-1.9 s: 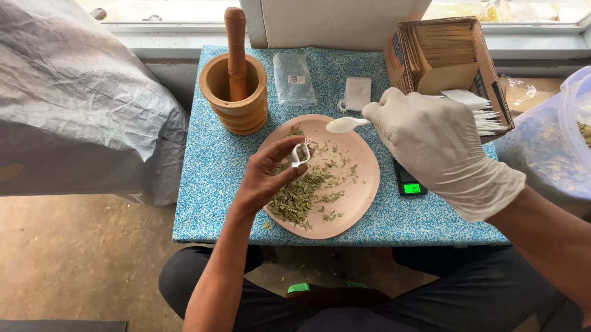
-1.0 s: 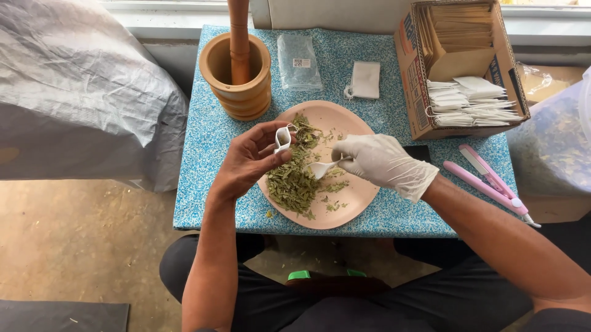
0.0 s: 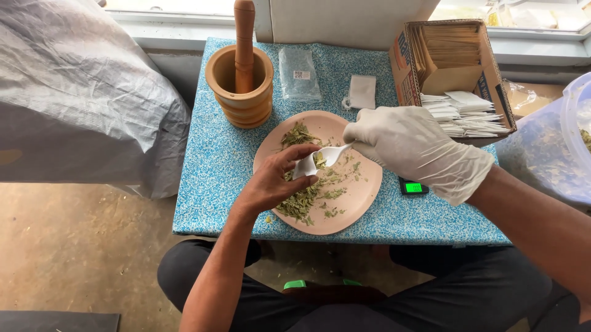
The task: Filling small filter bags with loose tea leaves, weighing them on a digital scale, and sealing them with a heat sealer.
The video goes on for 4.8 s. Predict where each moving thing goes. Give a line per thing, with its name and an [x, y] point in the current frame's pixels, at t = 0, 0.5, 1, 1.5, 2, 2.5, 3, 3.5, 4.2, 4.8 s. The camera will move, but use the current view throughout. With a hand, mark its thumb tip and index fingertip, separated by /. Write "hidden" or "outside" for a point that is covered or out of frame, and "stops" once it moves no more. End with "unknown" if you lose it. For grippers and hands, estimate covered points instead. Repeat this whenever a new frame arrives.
white plastic spoon: [337, 151] [339, 155] [341, 158] [343, 160] [342, 173] stops
white filter bag with tea leaves: [306, 166] [307, 167] [312, 154] [282, 150] [318, 155] [336, 151] [337, 145] [426, 150] [416, 163] [416, 163]
left hand: [317, 179]/[320, 144] [317, 179]/[319, 149] [319, 172]/[317, 141] [280, 139]/[293, 119] [307, 145]/[329, 129] [330, 160]/[329, 154] [332, 155]/[327, 147] [293, 146]/[289, 135] [263, 169]/[257, 147] [231, 136]/[230, 135]
right hand: [354, 143]/[357, 141] [332, 141]/[332, 145] [341, 124]/[346, 136] [361, 163]/[353, 157] [354, 166]/[343, 148] [351, 160]/[351, 157] [368, 147]/[356, 138] [441, 160]/[437, 152] [483, 154]/[485, 149] [482, 142]/[476, 136]

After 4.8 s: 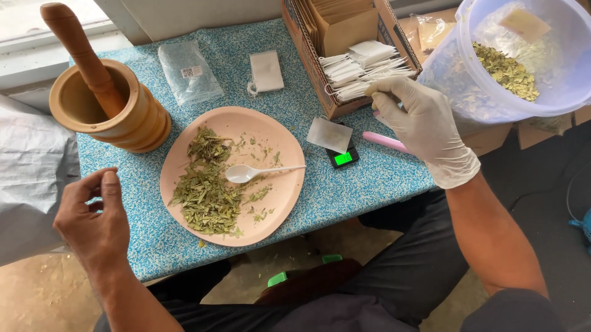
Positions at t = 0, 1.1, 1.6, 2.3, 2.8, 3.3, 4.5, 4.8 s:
white filter bag with tea leaves: [330, 135] [317, 132] [336, 132] [338, 132] [337, 132] [336, 136] [292, 128] [274, 132]
left hand: [110, 173]/[111, 171] [75, 171]/[86, 174] [75, 170]/[85, 172] [71, 175]/[79, 172] [72, 172]/[82, 173] [76, 171]/[86, 174] [275, 134]/[274, 130] [266, 136]/[273, 129]
right hand: [376, 98]/[370, 94] [321, 138]/[329, 133] [343, 121]/[335, 123] [369, 129]/[368, 124] [355, 138]/[351, 124] [356, 140]/[352, 135] [310, 128]/[312, 119] [295, 138]/[296, 134]

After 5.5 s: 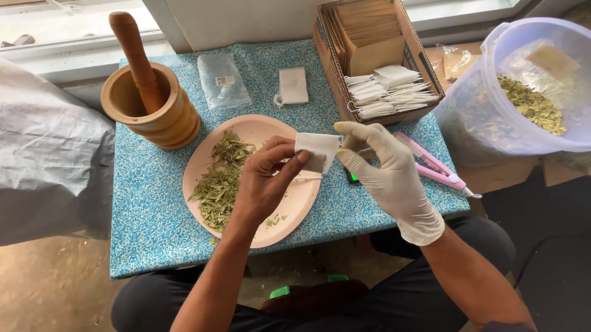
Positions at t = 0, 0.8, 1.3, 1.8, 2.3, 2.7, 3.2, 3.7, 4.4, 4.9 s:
white filter bag with tea leaves: [316, 152] [358, 153] [356, 159] [356, 159] [356, 159] [356, 159] [356, 159] [355, 165] [359, 160] [359, 160]
left hand: [307, 154]/[311, 148] [202, 176]/[197, 151] [168, 178]/[158, 155] [120, 189]/[114, 172] [128, 189]/[120, 174] [132, 188]/[121, 175] [131, 189]/[123, 175] [131, 193]/[120, 180] [129, 193]/[120, 179] [143, 190]/[132, 174]
right hand: [334, 152]/[337, 128] [367, 147]/[365, 141] [423, 135]/[421, 128] [401, 178]/[406, 172] [345, 193]/[387, 139] [351, 188]/[388, 140] [393, 155]/[394, 143] [374, 160]/[376, 151] [396, 146]/[395, 136] [380, 160]/[382, 138]

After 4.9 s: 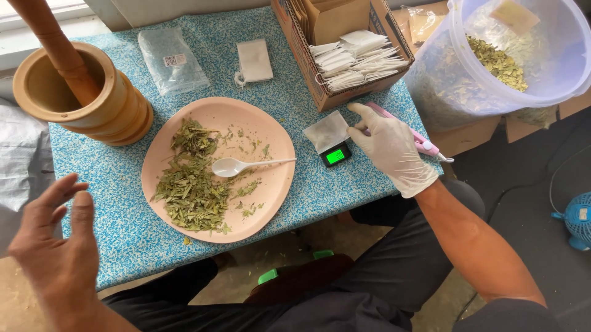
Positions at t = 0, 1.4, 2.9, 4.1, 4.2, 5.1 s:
white plastic spoon: [246, 165] [246, 165] [246, 165] [242, 161] [240, 162] [238, 175]
white filter bag with tea leaves: [327, 132] [241, 162] [245, 142] [145, 169] [150, 176] [163, 182]
left hand: [86, 191]/[69, 174] [233, 177]/[223, 136] [234, 149]/[228, 140] [143, 182]/[128, 160] [145, 189]/[134, 166] [158, 198]/[151, 174]
right hand: [351, 130]/[351, 106] [249, 147]/[226, 124] [252, 141]/[238, 115] [256, 168]/[254, 158] [257, 158]/[254, 157] [252, 166]/[256, 169]

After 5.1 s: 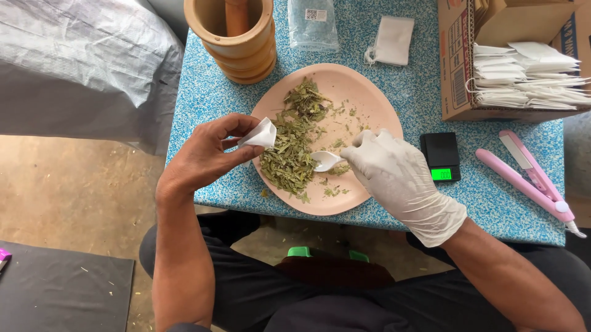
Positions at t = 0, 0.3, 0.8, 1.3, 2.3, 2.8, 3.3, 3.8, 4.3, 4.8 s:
white plastic spoon: [338, 159] [340, 155] [356, 141] [371, 137] [341, 145] [359, 110] [384, 162] [333, 157] [370, 127] [351, 112]
white filter bag with tea leaves: [260, 136] [262, 136] [254, 135] [279, 146] [319, 150] [304, 135] [257, 109] [258, 118] [295, 136] [305, 135]
left hand: [264, 153]/[264, 127] [265, 152]/[265, 125] [258, 155]/[258, 124] [281, 163]/[286, 135] [319, 168]/[324, 130] [303, 156]/[306, 115] [260, 125]/[254, 89] [259, 134]/[259, 100] [292, 153]/[296, 115] [303, 152]/[309, 110]
right hand: [353, 155]/[355, 159] [353, 155]/[354, 159] [375, 142]/[366, 143] [390, 140]/[379, 130] [385, 127]/[379, 150] [412, 86]/[409, 114] [398, 161]/[397, 157] [346, 156]/[342, 151] [393, 132]/[379, 115] [399, 76]/[388, 105]

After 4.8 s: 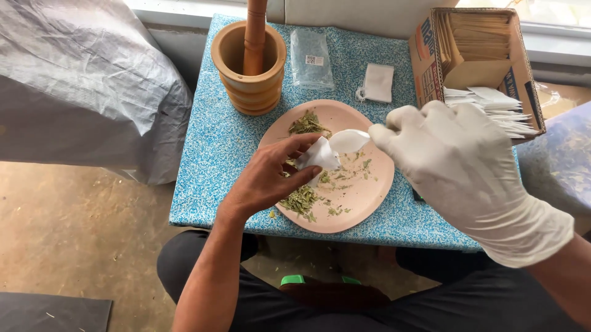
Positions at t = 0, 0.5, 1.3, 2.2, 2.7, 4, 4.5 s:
white plastic spoon: [363, 137] [348, 174] [360, 176] stops
white filter bag with tea leaves: [319, 158] [333, 141] [375, 151] [442, 161] [442, 162] [442, 166] [435, 165]
left hand: [317, 172]/[322, 137] [336, 152]/[326, 113] [348, 157]/[352, 141] [267, 155]/[258, 138] [258, 160]/[257, 134] [244, 157]/[239, 131] [246, 157]/[240, 132]
right hand: [402, 109]/[393, 131] [360, 183]/[359, 172] [389, 155]/[390, 150] [457, 164]/[455, 163] [458, 165]/[456, 162] [473, 175]/[487, 164] [478, 174]/[448, 161]

